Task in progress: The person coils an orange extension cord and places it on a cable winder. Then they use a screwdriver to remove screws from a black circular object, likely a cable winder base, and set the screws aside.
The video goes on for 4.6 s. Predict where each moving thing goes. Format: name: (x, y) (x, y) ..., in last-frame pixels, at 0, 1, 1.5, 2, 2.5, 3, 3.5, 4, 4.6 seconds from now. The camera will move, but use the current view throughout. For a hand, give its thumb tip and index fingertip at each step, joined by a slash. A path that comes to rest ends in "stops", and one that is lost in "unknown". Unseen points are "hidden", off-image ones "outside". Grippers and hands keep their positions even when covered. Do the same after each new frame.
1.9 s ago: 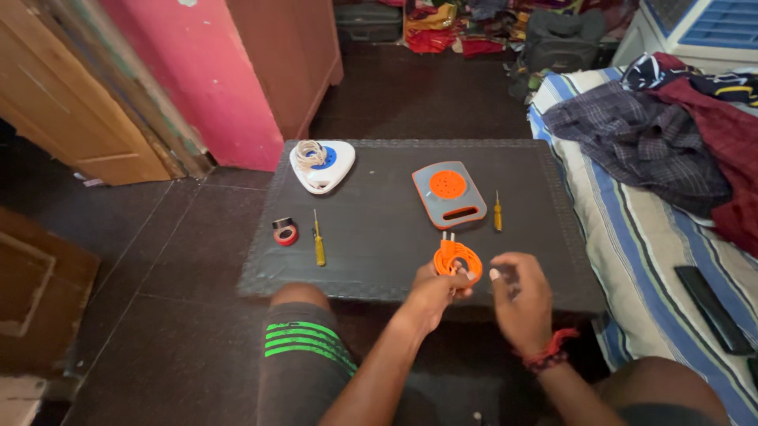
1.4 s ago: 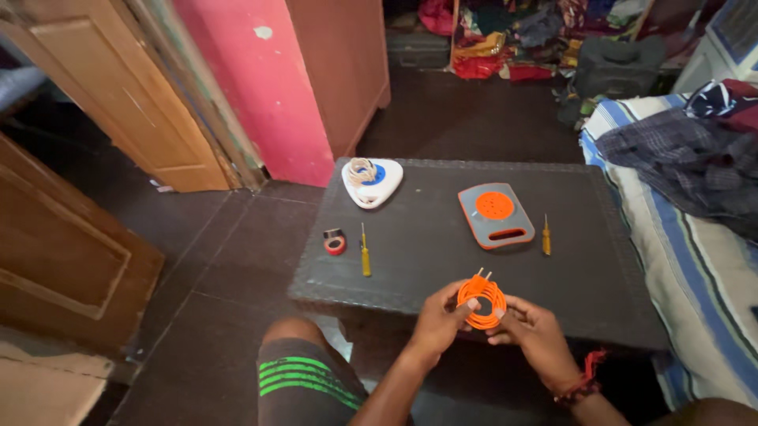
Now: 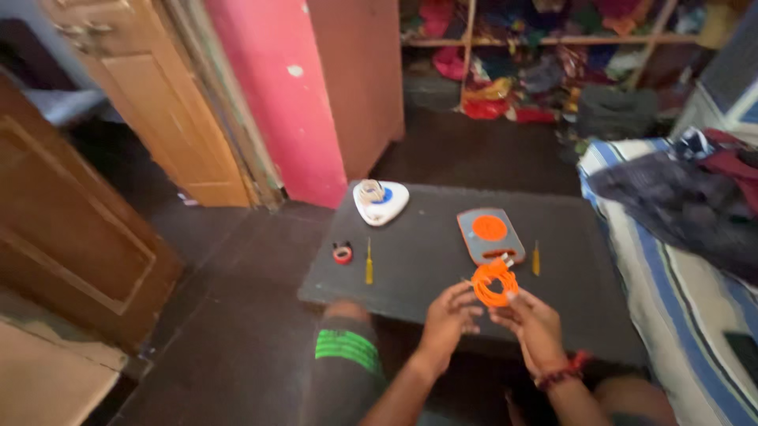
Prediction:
coiled orange cord: (495, 284) (422, 267) (394, 234) (388, 212) (383, 210) (405, 209) (429, 183) (425, 178) (425, 178)
grey and orange cable winder: (490, 235) (490, 235) (494, 232) (442, 202) (427, 191) stops
short amber screwdriver: (537, 259) (537, 259) (537, 259) (537, 259) (537, 259) (537, 259) (537, 259) (473, 254) (397, 248)
left hand: (470, 313)/(471, 284) (441, 294)/(433, 278) (414, 262)/(405, 251) (412, 247)/(406, 235) (410, 248)/(402, 238) (421, 249)/(395, 242) (423, 251)/(410, 243) (433, 255)/(425, 250) (407, 263)/(396, 261)
right hand: (512, 293)/(500, 289) (490, 295)/(491, 273) (512, 271)/(522, 250) (451, 233)/(458, 220) (439, 222)/(442, 210) (441, 229)/(439, 227) (454, 195)/(460, 193) (514, 250)/(533, 233) (401, 266)/(397, 250)

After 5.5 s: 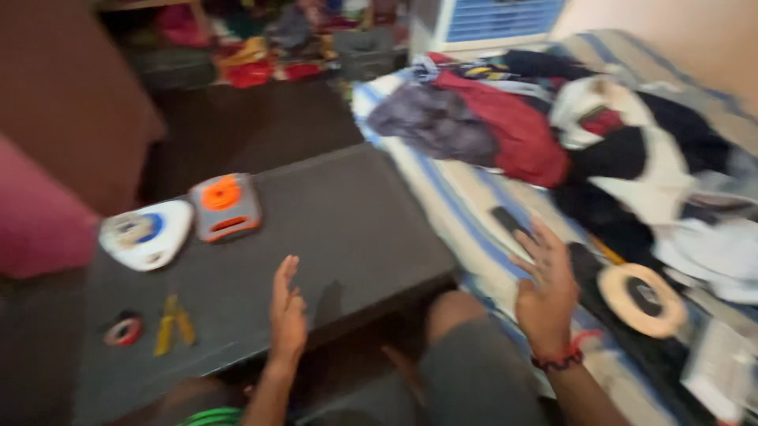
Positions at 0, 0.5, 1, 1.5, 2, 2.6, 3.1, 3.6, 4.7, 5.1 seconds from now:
short amber screwdriver: (184, 323) (184, 323) (184, 323) (184, 323) (184, 323) (184, 323) (228, 269) (333, 267) (340, 228) (330, 213)
round black and cream cable winder: (642, 298) (646, 277) (677, 294) (558, 262) (352, 262) (354, 242) (363, 248) (371, 250) (380, 252) (382, 252)
left hand: (299, 302)/(290, 258) (544, 292)/(550, 263) (601, 334)/(602, 302) (482, 253)/(489, 248) (312, 269)/(311, 261) (332, 261)/(322, 251) (262, 285)/(255, 281) (356, 289)/(347, 278) (368, 275)/(365, 276) (370, 274)/(366, 271)
right hand: (527, 284)/(537, 228) (615, 301)/(658, 287) (617, 298)/(673, 281) (505, 302)/(543, 235) (386, 222)/(367, 241) (383, 230)/(393, 203) (386, 265)/(379, 250) (387, 280)/(375, 257) (371, 234)/(379, 214) (368, 236)/(372, 213)

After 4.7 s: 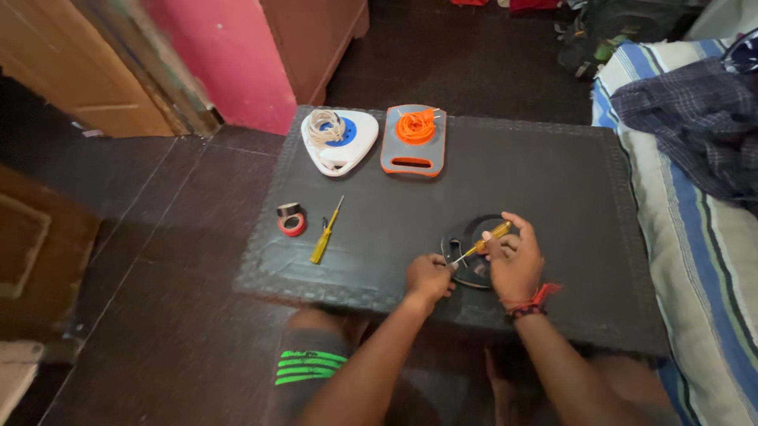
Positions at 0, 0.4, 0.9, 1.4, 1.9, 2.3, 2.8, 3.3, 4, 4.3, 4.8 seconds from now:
short amber screwdriver: (483, 243) (484, 232) (467, 221) (459, 223) (456, 226) (464, 224) (467, 221) (463, 221) (461, 227) (465, 223) (468, 222)
round black and cream cable winder: (483, 251) (485, 251) (494, 250) stops
right hand: (486, 232)/(503, 211) (483, 235)/(498, 209) (460, 233)/(474, 210) (458, 233)/(466, 212) (458, 226)/(462, 211) (468, 228)/(459, 214) (471, 224)/(461, 205) (477, 217)/(471, 198) (463, 228)/(459, 214) (472, 226)/(463, 206) (472, 224)/(464, 208)

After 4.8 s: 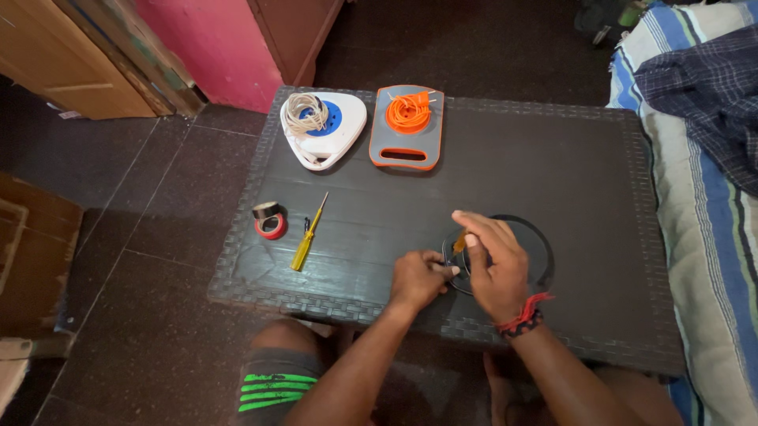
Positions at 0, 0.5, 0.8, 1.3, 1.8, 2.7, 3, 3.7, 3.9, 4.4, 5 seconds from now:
short amber screwdriver: (459, 244) (460, 241) (462, 237) (477, 245) (492, 253) (487, 259) (488, 257) (519, 278) (522, 287) (534, 254) (537, 232)
left hand: (455, 270)/(443, 263) (449, 260)/(439, 247) (446, 258)/(444, 250) (441, 259)/(442, 255) (440, 262)/(440, 250) (443, 252)/(435, 254) (445, 252)/(437, 258) (393, 259)/(389, 259) (394, 262)/(391, 263) (395, 239)/(393, 239) (437, 217)/(436, 209)
right hand: (467, 233)/(458, 215) (451, 244)/(451, 217) (471, 228)/(463, 200) (490, 223)/(490, 191) (519, 225)/(509, 211) (507, 231)/(500, 218) (506, 229)/(502, 218) (551, 248)/(545, 231) (560, 259)/(553, 240) (571, 225)/(564, 210) (562, 193)/(555, 183)

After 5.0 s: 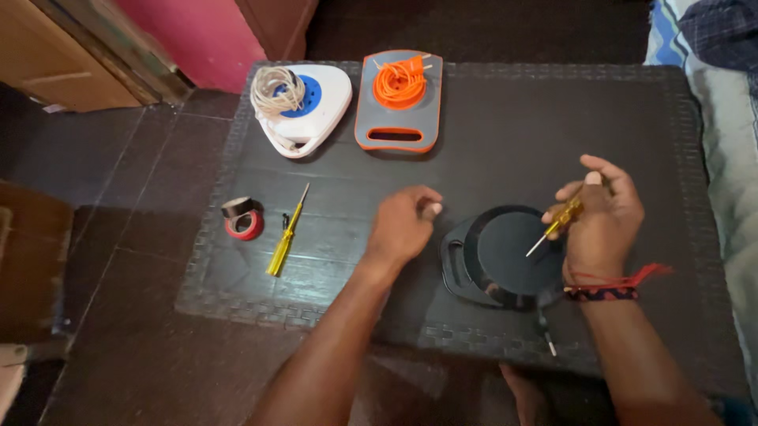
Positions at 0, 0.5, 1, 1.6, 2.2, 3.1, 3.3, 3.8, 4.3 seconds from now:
short amber screwdriver: (559, 221) (559, 215) (574, 211) (560, 195) (529, 185) (465, 218) (377, 213) (364, 228) (363, 232)
long yellow screwdriver: (287, 234) (287, 234) (287, 234) (287, 234) (287, 234) (287, 234) (287, 234) (286, 233) (384, 229)
round black and cream cable winder: (509, 257) (510, 246) (498, 227) (504, 244) (503, 244) (499, 248) stops
left hand: (436, 208)/(435, 198) (501, 246)/(467, 211) (489, 217)/(444, 188) (499, 225)/(496, 205) (484, 219)/(489, 208) (355, 197)/(337, 179) (320, 206)/(302, 190) (298, 208)/(301, 200) (370, 200)/(355, 161)
right hand: (592, 173)/(582, 160) (581, 192)/(590, 161) (596, 174)/(595, 154) (606, 153)/(611, 133) (537, 170)/(574, 130) (462, 222)/(452, 209) (397, 254)/(363, 248) (374, 287)/(343, 254) (407, 264)/(407, 212)

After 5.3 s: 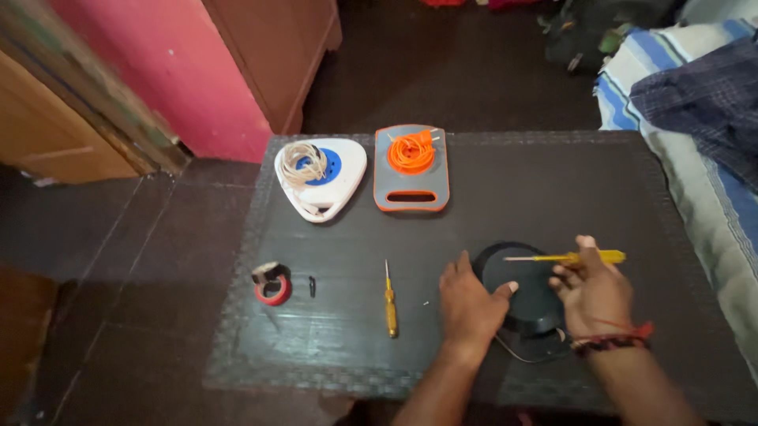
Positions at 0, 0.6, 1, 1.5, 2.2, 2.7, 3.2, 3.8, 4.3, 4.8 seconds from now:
long yellow screwdriver: (568, 257) (566, 245) (579, 243) (550, 252) (526, 258) (523, 257) (511, 254) (526, 259) (540, 253) (539, 261)
round black and cream cable winder: (523, 296) (532, 298) (523, 302) (522, 298) (519, 301) (519, 308) (519, 311) (523, 311) (518, 304) (521, 299)
left hand: (513, 285)/(462, 250) (522, 288)/(490, 264) (513, 287)/(494, 253) (515, 291)/(496, 248) (510, 290)/(491, 249) (510, 290)/(492, 261) (506, 293)/(494, 263) (503, 293)/(498, 265) (516, 288)/(503, 264) (517, 282)/(504, 253)
right hand: (589, 240)/(576, 240) (562, 231)/(587, 198) (566, 239)/(613, 200) (541, 247)/(575, 214) (508, 260)/(529, 231) (511, 256)/(519, 231) (507, 250)/(497, 226) (501, 254)/(519, 225) (508, 255)/(531, 221) (515, 262)/(549, 226)

